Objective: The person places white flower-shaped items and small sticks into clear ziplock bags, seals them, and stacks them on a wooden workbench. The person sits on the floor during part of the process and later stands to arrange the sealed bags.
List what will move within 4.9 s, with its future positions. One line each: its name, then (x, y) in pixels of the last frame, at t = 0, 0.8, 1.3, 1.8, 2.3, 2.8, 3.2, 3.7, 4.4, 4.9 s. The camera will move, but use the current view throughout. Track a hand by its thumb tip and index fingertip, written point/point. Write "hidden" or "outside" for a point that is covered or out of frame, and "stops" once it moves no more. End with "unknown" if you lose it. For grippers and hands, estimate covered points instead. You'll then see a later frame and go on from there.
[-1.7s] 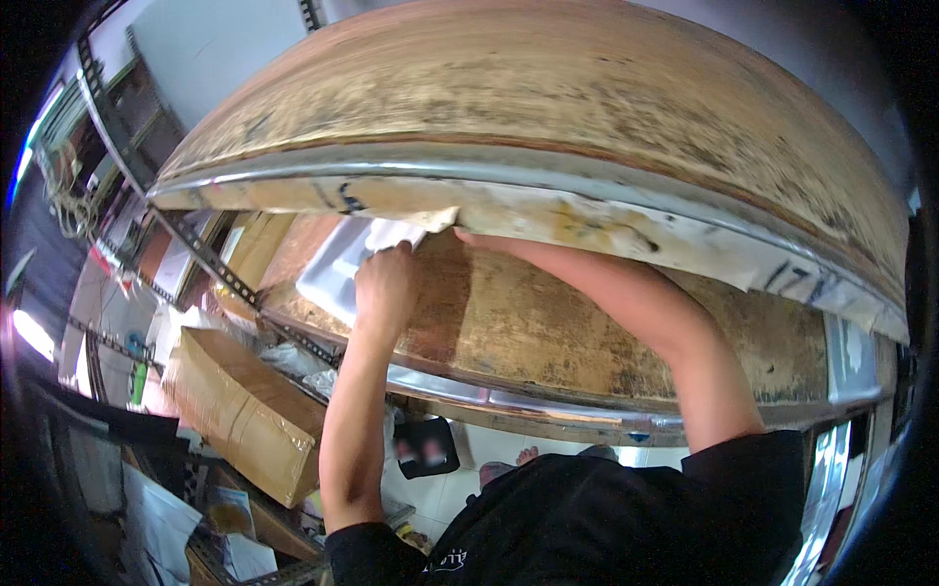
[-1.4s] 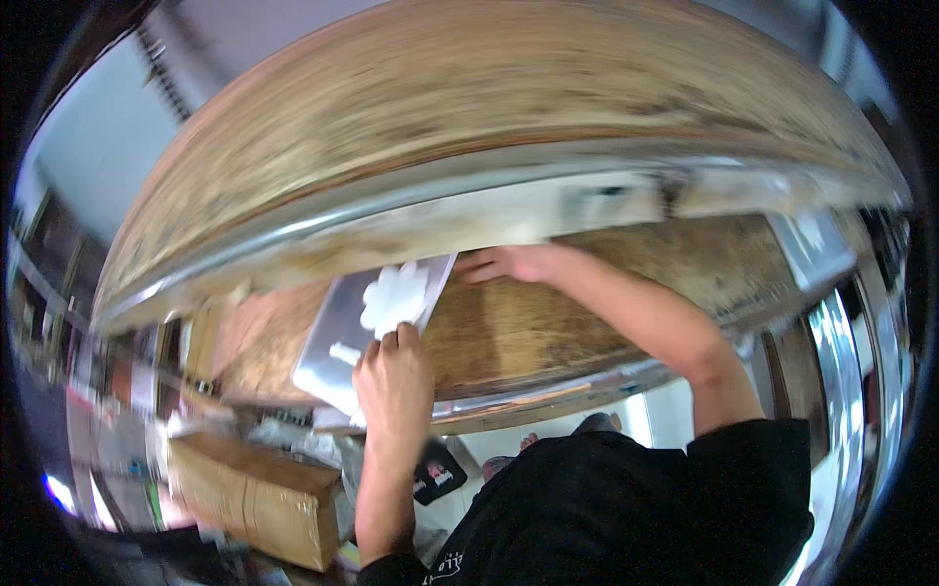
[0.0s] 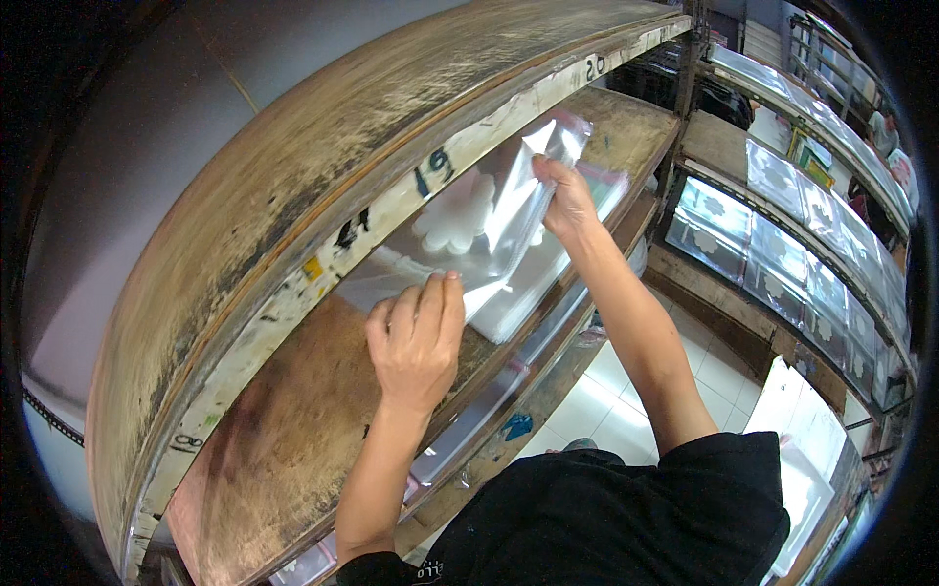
stack of clear flower-printed bags: (462, 220) (517, 221) (521, 230) (516, 223) (524, 229) (523, 230) (524, 229) (524, 229) (529, 235) (538, 243)
left hand: (450, 306)/(448, 279) (530, 317)/(522, 289) (467, 206)/(444, 189) (464, 188)/(453, 199) (472, 183)/(463, 185) (482, 191)/(467, 191) (482, 198)/(469, 194) (484, 199)/(471, 192) (493, 196)/(478, 194) (502, 191)/(491, 191)
right hand: (537, 163)/(532, 155) (585, 179)/(589, 175) (590, 242)/(615, 237) (541, 257)/(580, 246) (556, 249)/(584, 250) (556, 249)/(582, 242) (555, 252)/(576, 247) (554, 252)/(576, 246) (568, 245)/(580, 245) (586, 248)/(587, 246)

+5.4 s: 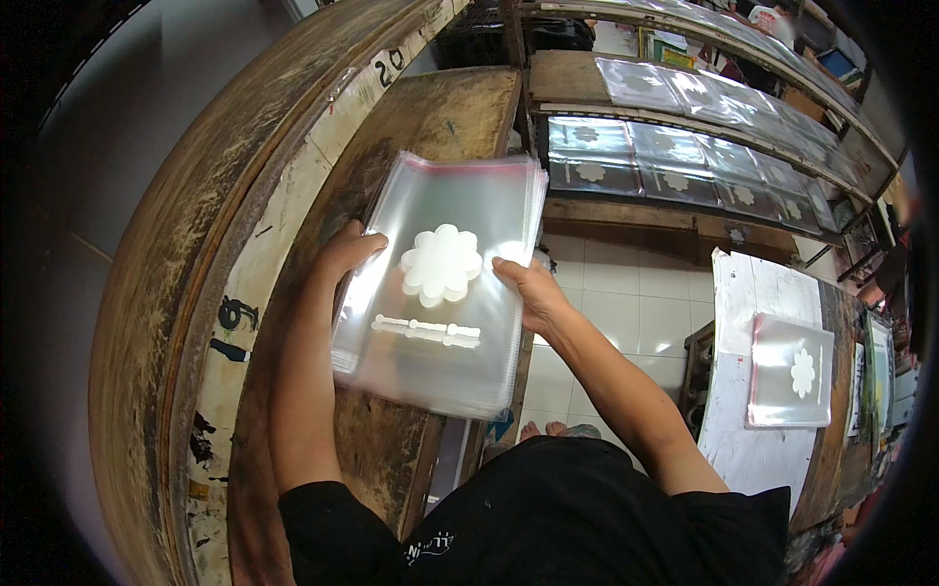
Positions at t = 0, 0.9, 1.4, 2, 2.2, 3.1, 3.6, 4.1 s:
stack of clear flower-printed bags: (439, 274) (426, 268) (445, 272) (468, 263) (532, 248) (653, 290) (664, 342) (666, 363)
left hand: (382, 243)/(364, 243) (364, 245)/(365, 250) (384, 244)/(384, 243) (401, 232)/(392, 223) (451, 220)/(441, 211) (548, 355)/(547, 337) (580, 382)/(579, 370) (578, 376)/(582, 371)
right hand: (495, 263)/(490, 254) (475, 247)/(476, 239) (499, 249)/(493, 243) (525, 249)/(522, 231) (590, 225)/(582, 201) (668, 292)/(667, 281) (674, 357)/(683, 349) (673, 382)/(687, 376)

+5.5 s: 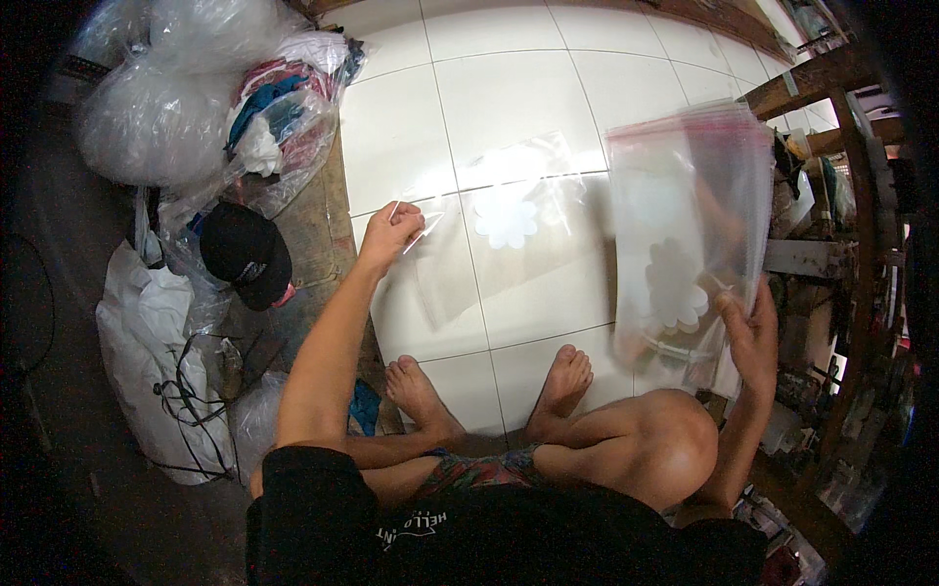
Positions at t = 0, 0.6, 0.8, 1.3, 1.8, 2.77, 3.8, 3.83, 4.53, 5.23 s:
stack of clear flower-printed bags: (687, 252) (694, 255) (707, 253) (735, 264) (737, 270) (733, 275) (720, 279) (720, 279) (751, 271) (744, 259)
single clear flower-printed bag: (502, 223) (501, 224) (504, 222) (525, 241) (519, 248) (508, 222) (497, 185) (497, 184) (540, 163) (464, 222)
left hand: (421, 217)/(419, 216) (443, 197)/(449, 200) (460, 193)/(465, 197) (519, 187)/(524, 193) (533, 167)/(535, 191) (466, 152)/(440, 159) (391, 153)/(435, 196) (390, 151)/(437, 195) (475, 230)/(501, 110) (380, 310)/(401, 290)
right hand: (726, 298)/(734, 266) (739, 304)/(749, 275) (752, 312)/(766, 277) (781, 333)/(801, 297) (785, 335)/(799, 301) (777, 340)/(791, 302) (767, 335)/(781, 297) (766, 336)/(780, 297) (791, 334)/(810, 301) (797, 325)/(823, 291)

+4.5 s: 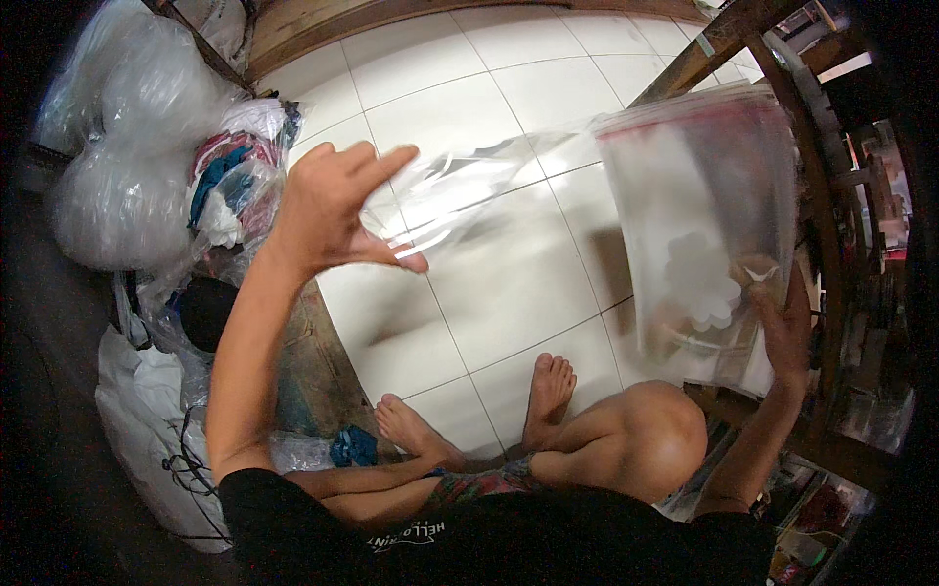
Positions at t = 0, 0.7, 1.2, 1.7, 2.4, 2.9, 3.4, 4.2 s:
stack of clear flower-printed bags: (701, 237) (691, 229) (643, 209) (617, 201) (543, 239) (477, 270) (468, 280) (468, 281)
single clear flower-printed bag: (469, 188) (420, 257) (439, 267) (449, 289) (382, 274) stops
left hand: (414, 264)/(414, 150) (357, 355)/(373, 333) (462, 327)/(475, 300) (461, 294)/(459, 269) (465, 257)/(479, 251) (426, 291)/(433, 287) stops
right hand: (757, 287)/(770, 249) (761, 276)/(781, 235) (726, 258)/(730, 206) (688, 261)/(685, 213) (629, 236)/(626, 195) (525, 249)/(518, 231) (507, 273)/(500, 235) (493, 318)/(477, 289)

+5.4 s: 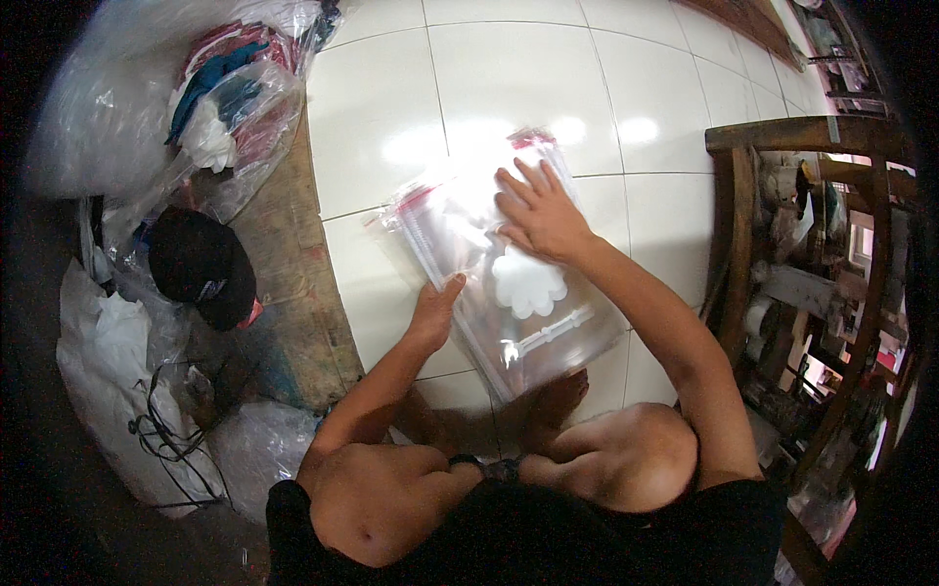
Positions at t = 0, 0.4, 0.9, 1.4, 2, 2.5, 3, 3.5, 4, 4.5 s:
stack of clear flower-printed bags: (511, 264) (535, 268) (575, 295) (575, 262) (576, 257) (596, 255) (596, 234) (511, 242) (490, 235) (485, 236)
single clear flower-printed bag: (428, 261) (428, 261) (428, 261) (428, 261) (449, 268) (456, 273) hidden hidden hidden hidden
left hand: (460, 274)/(466, 274) (497, 293)/(496, 299) (542, 326)/(543, 330) (511, 259)/(495, 238) (487, 256)/(462, 236) (470, 252)/(458, 222) (480, 297)/(506, 260) (480, 294)/(489, 294) (471, 293)/(455, 288) (444, 285)/(422, 286)
right hand: (507, 231)/(502, 191) (596, 227)/(608, 207) (637, 255)/(621, 240) (631, 254)/(623, 245) (630, 251)/(624, 244) (648, 267)/(644, 256) (688, 310)/(684, 285) (554, 191)/(556, 177) (522, 187)/(532, 169) (522, 189)/(544, 170)

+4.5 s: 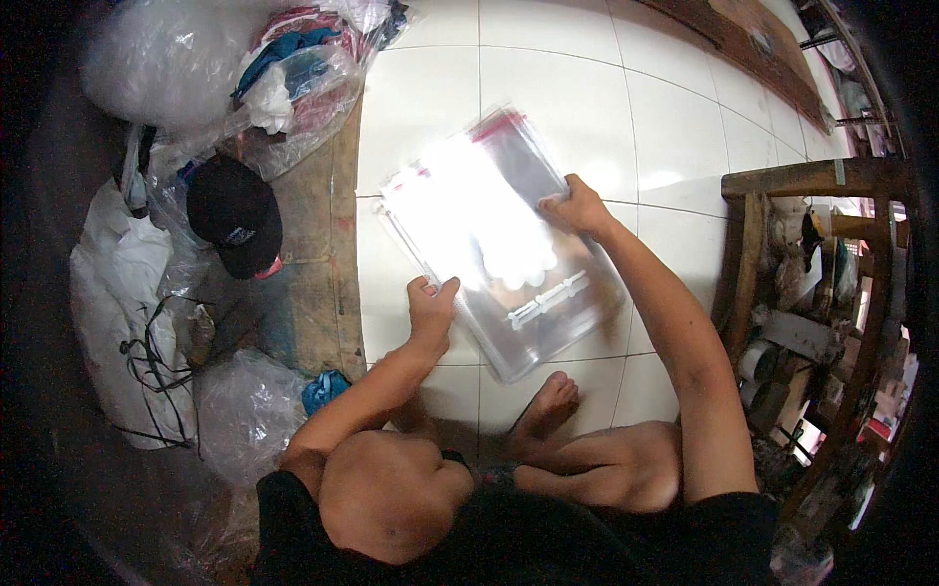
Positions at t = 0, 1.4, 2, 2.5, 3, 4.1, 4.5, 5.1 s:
stack of clear flower-printed bags: (502, 242) (534, 220) (547, 237) (555, 251) (556, 225) (564, 223) (568, 190) (546, 265)
left hand: (456, 279)/(436, 279) (459, 243)/(458, 243) (453, 245)/(434, 215) (472, 250)/(444, 180) (488, 266)/(475, 223) (494, 262)/(481, 225) (488, 218)/(471, 207) (478, 249)/(473, 240)
right hand: (543, 203)/(565, 192) (610, 220)/(609, 203) (614, 255)/(622, 235) (634, 263)/(645, 226) (604, 265)/(614, 249) (604, 272)/(612, 250) (641, 228)/(638, 212) (592, 231)/(606, 209)

